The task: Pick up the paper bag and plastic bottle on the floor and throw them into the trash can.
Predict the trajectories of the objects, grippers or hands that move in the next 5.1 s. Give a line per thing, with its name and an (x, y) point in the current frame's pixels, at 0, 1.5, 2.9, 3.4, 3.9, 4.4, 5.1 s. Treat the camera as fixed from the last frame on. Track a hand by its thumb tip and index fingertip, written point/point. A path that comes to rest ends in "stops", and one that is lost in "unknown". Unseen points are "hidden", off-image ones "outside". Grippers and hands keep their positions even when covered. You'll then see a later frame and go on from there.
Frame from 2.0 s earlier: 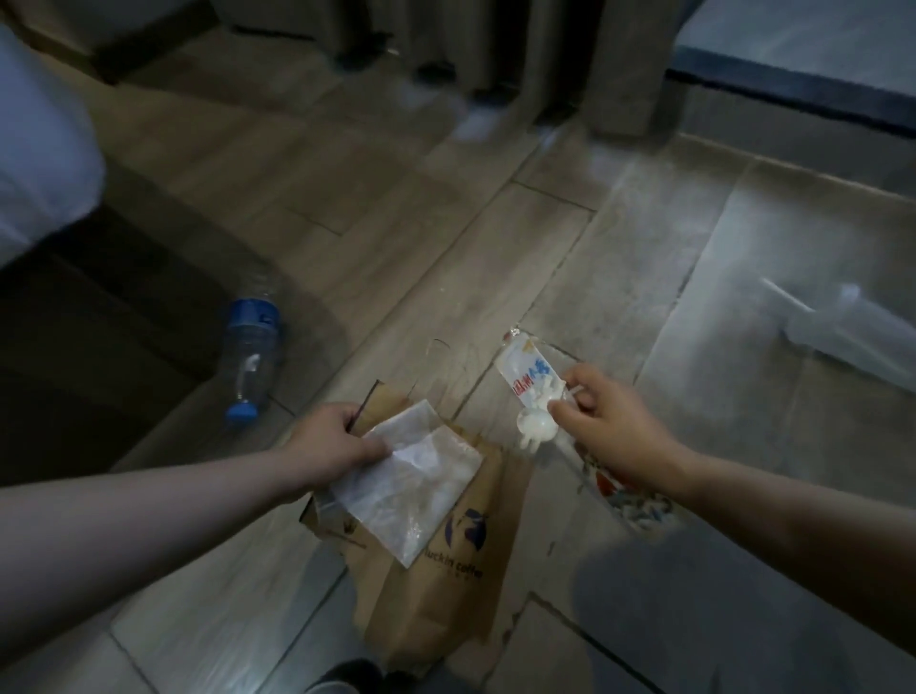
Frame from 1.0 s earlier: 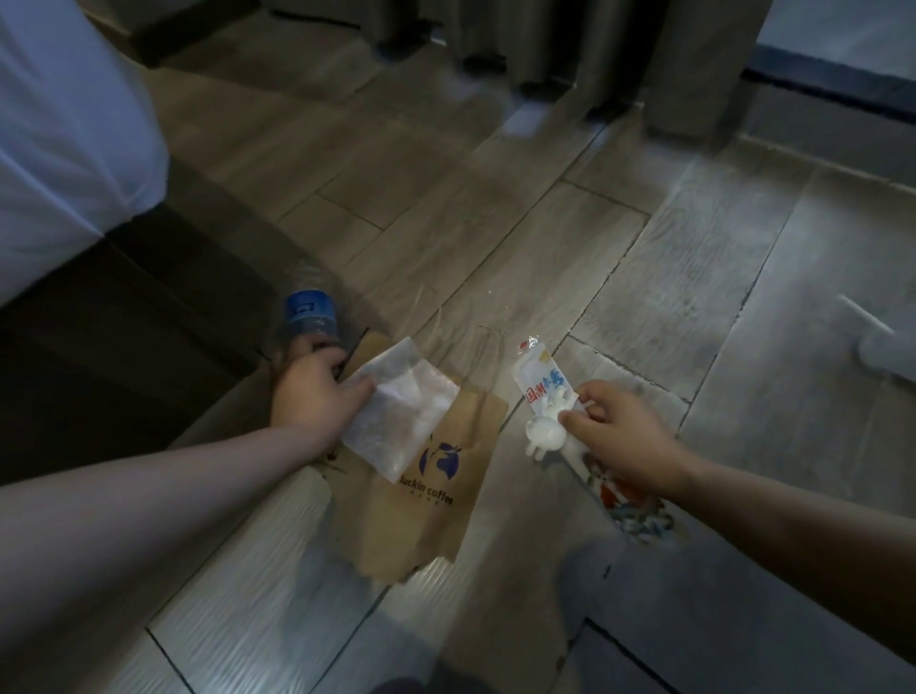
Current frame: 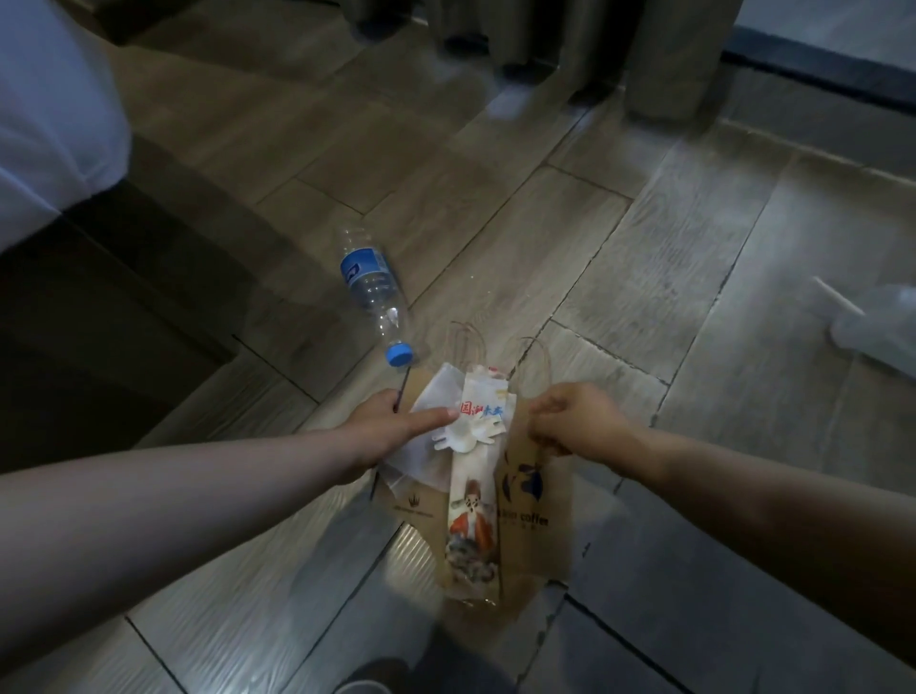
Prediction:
brown paper bag with white sachet: (479, 484) (383, 507) (507, 392) (807, 290) outside hidden hidden
long printed snack wrapper with tissue: (475, 484) (337, 503) (474, 398) (764, 309) (884, 265) hidden hidden
clear plastic bottle with blue label: (372, 289) (372, 289) (778, 205) outside outside hidden hidden
left hand: (460, 409)/(425, 408) (356, 444)/(335, 415) (480, 322)/(450, 290) (794, 215)/(754, 172) (848, 197)/(816, 143) unknown
right hand: (536, 425)/(536, 428) (408, 344)/(400, 294) (707, 316)/(732, 230) outside outside unknown

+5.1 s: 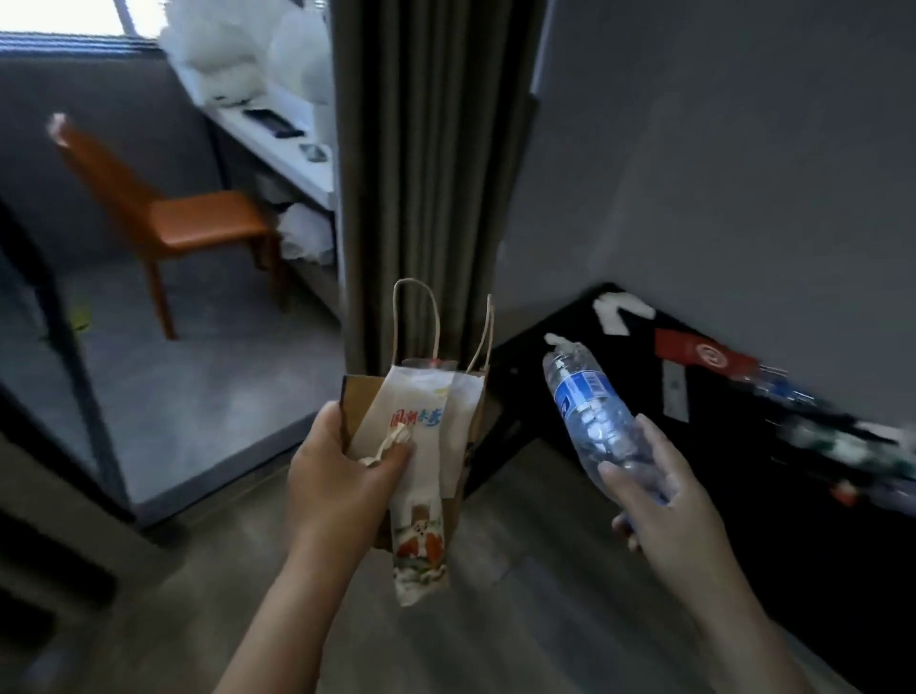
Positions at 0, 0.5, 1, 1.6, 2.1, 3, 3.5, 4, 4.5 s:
brown paper bag with white sachet: (418, 451) outside hidden hidden hidden hidden hidden hidden hidden
long printed snack wrapper with tissue: (419, 486) outside hidden hidden hidden hidden hidden hidden hidden
clear plastic bottle with blue label: (601, 422) outside hidden hidden hidden hidden hidden hidden hidden
left hand: (412, 440)/(385, 425) outside unknown

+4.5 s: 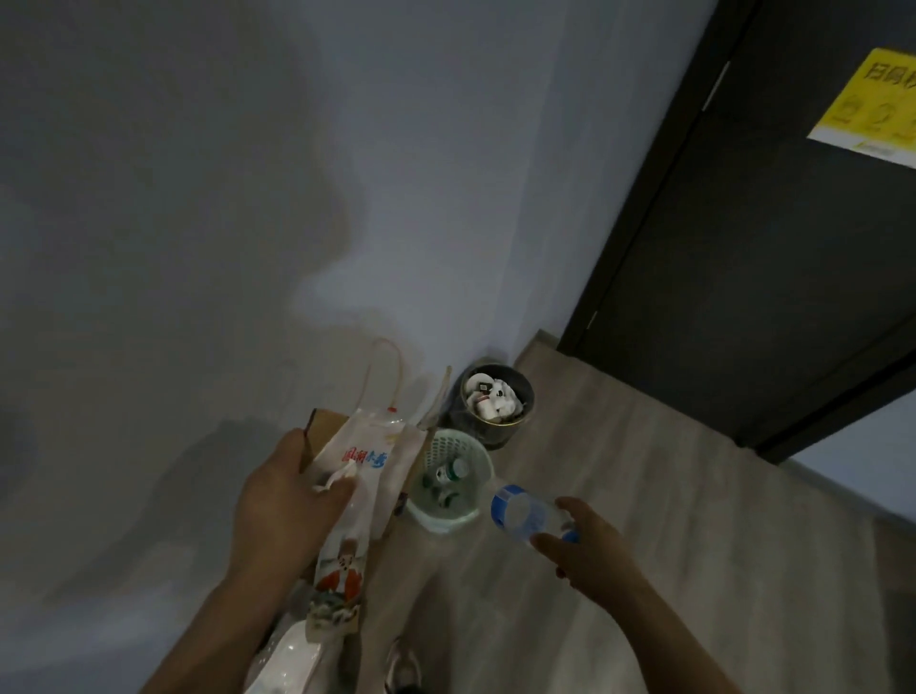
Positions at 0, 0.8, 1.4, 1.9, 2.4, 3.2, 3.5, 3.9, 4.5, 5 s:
brown paper bag with white sachet: (361, 494) (472, 354) (508, 353) (504, 397) (503, 391) (526, 350) (526, 350) hidden hidden hidden
long printed snack wrapper with tissue: (351, 522) (471, 361) (509, 359) (501, 387) (498, 379) (517, 336) (517, 336) hidden hidden hidden
clear plastic bottle with blue label: (527, 514) (443, 472) (443, 472) (443, 472) (443, 472) (443, 472) hidden hidden hidden hidden
left hand: (352, 468)/(327, 458) (466, 336)/(446, 330) (505, 349)/(495, 343) (501, 385)/(491, 379) (507, 375)/(484, 377) (545, 264)/(537, 258) (589, 142)/(571, 135) outside unknown
right hand: (529, 534)/(554, 498) (543, 393)/(547, 384) (563, 381)/(566, 376) (548, 411)/(552, 405) (545, 407)/(549, 400) (583, 272)/(582, 258) (629, 161)/(619, 139) outside unknown

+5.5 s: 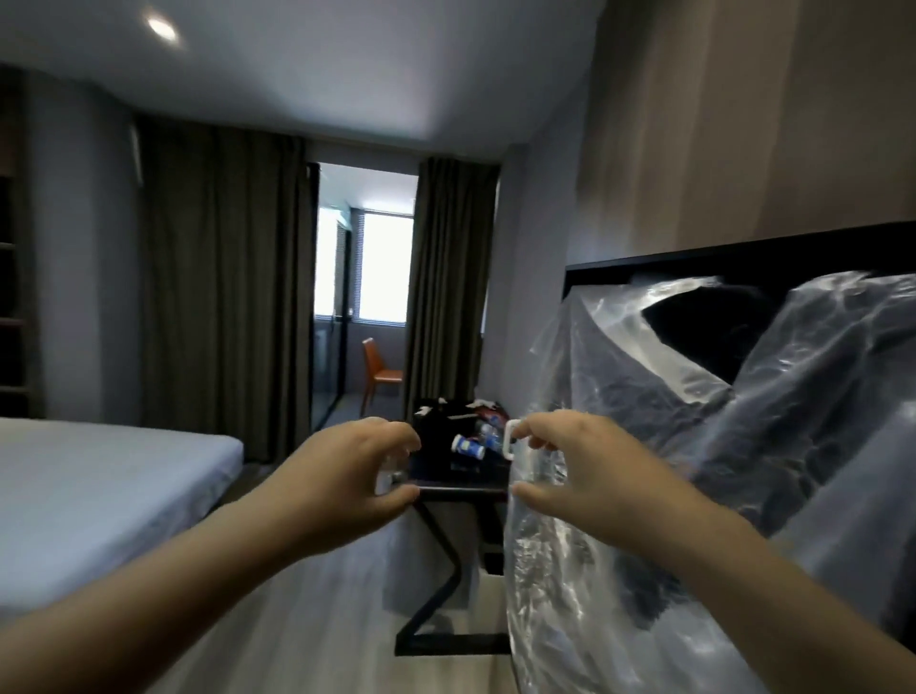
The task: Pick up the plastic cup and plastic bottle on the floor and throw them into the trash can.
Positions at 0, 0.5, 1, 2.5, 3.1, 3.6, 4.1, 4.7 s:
left hand: (427, 487)/(431, 448) (271, 432)/(276, 410) (269, 406)/(274, 393) (338, 372)/(340, 368) (353, 370)/(353, 369) (355, 372)/(356, 371) (365, 383)/(365, 384) (364, 432)/(363, 433)
right hand: (507, 480)/(502, 426) (335, 430)/(341, 405) (320, 415)/(329, 400) (361, 377)/(366, 375) (373, 375)/(377, 375) (375, 379)/(379, 380) (388, 391)/(392, 393) (389, 438)/(394, 439)

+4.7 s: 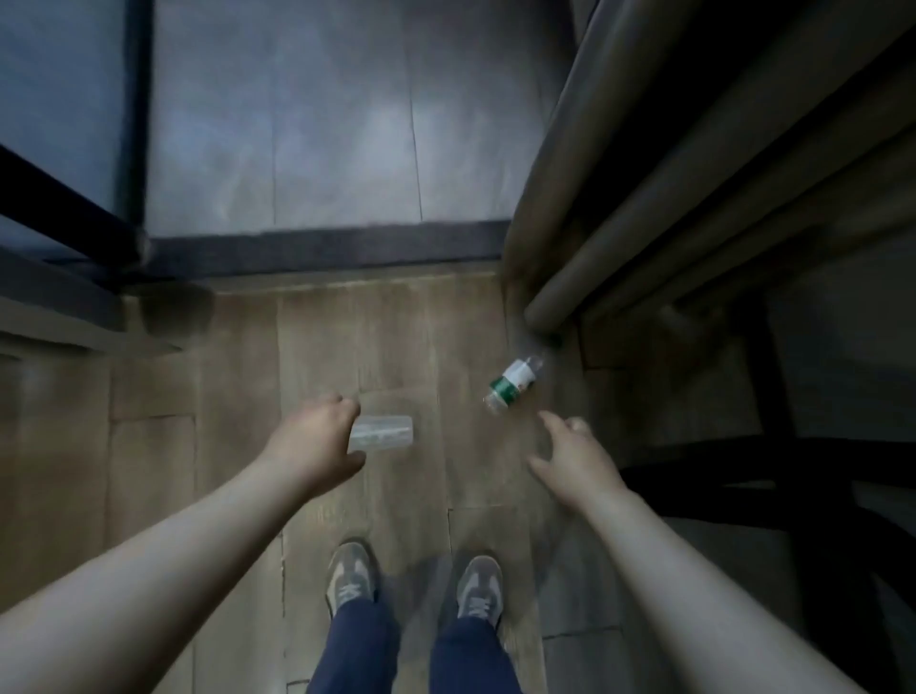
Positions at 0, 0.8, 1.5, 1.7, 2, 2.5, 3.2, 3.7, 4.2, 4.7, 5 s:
clear plastic cup with straw: (378, 432) (383, 431) (410, 417) (411, 409) (436, 401) hidden hidden hidden hidden hidden hidden
clear plastic bottle with green label: (514, 382) (518, 382) (523, 418) (535, 421) (603, 389) hidden hidden hidden hidden hidden hidden
left hand: (366, 447)/(357, 415) (382, 451)/(381, 416) (421, 434)/(400, 411) (429, 428)/(402, 413) (471, 406)/(427, 396) unknown
right hand: (527, 456)/(543, 410) (491, 422)/(504, 396) (499, 437)/(526, 434) (516, 442)/(543, 440) (595, 445)/(642, 413) unknown

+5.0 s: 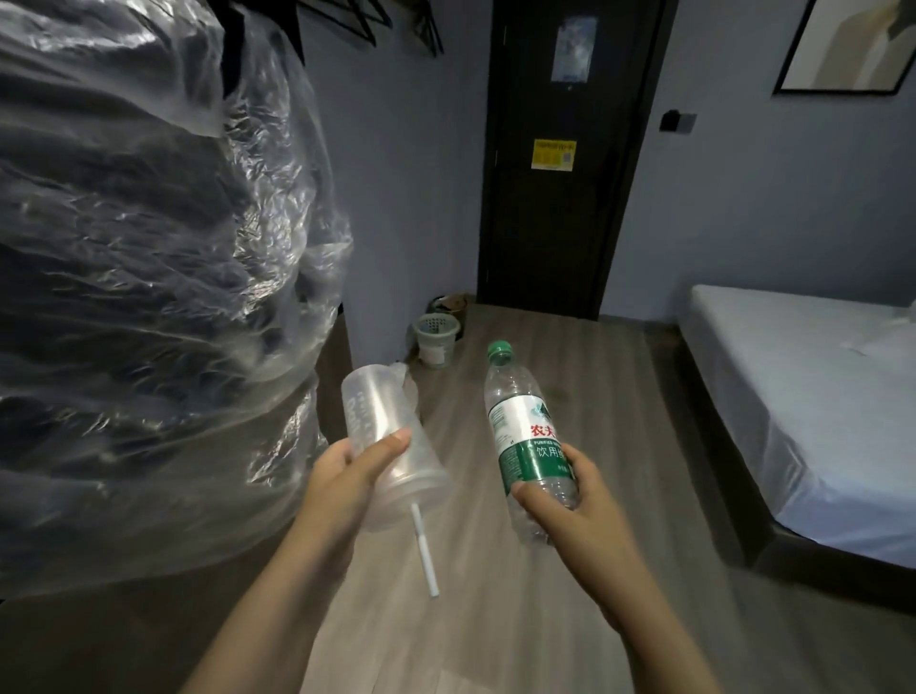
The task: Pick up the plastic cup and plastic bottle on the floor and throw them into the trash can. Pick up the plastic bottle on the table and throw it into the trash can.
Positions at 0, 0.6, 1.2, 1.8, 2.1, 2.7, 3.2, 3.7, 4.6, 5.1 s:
clear plastic cup with straw: (392, 444) (423, 301) (436, 256) (442, 229) (434, 217) (440, 214) (434, 233) (425, 260) (439, 286) (448, 291)
clear plastic bottle with green label: (525, 441) (515, 306) (501, 270) (497, 240) (485, 236) (482, 243) (469, 258) (450, 292) (447, 325) (447, 325)
left hand: (407, 434)/(403, 449) (435, 288)/(430, 306) (443, 246)/(438, 261) (451, 224)/(445, 232) (440, 206)/(431, 222) (443, 211)/(440, 212) (437, 226)/(427, 232) (430, 256)/(419, 262) (444, 283)/(435, 288) (451, 292)/(442, 293)
right hand: (519, 486)/(546, 437) (504, 310)/(525, 294) (491, 264)/(509, 256) (491, 231)/(499, 231) (481, 223)/(490, 224) (480, 226)/(488, 227) (469, 240)/(474, 240) (448, 274)/(453, 275) (460, 297)/(461, 299) (473, 295)/(474, 297)

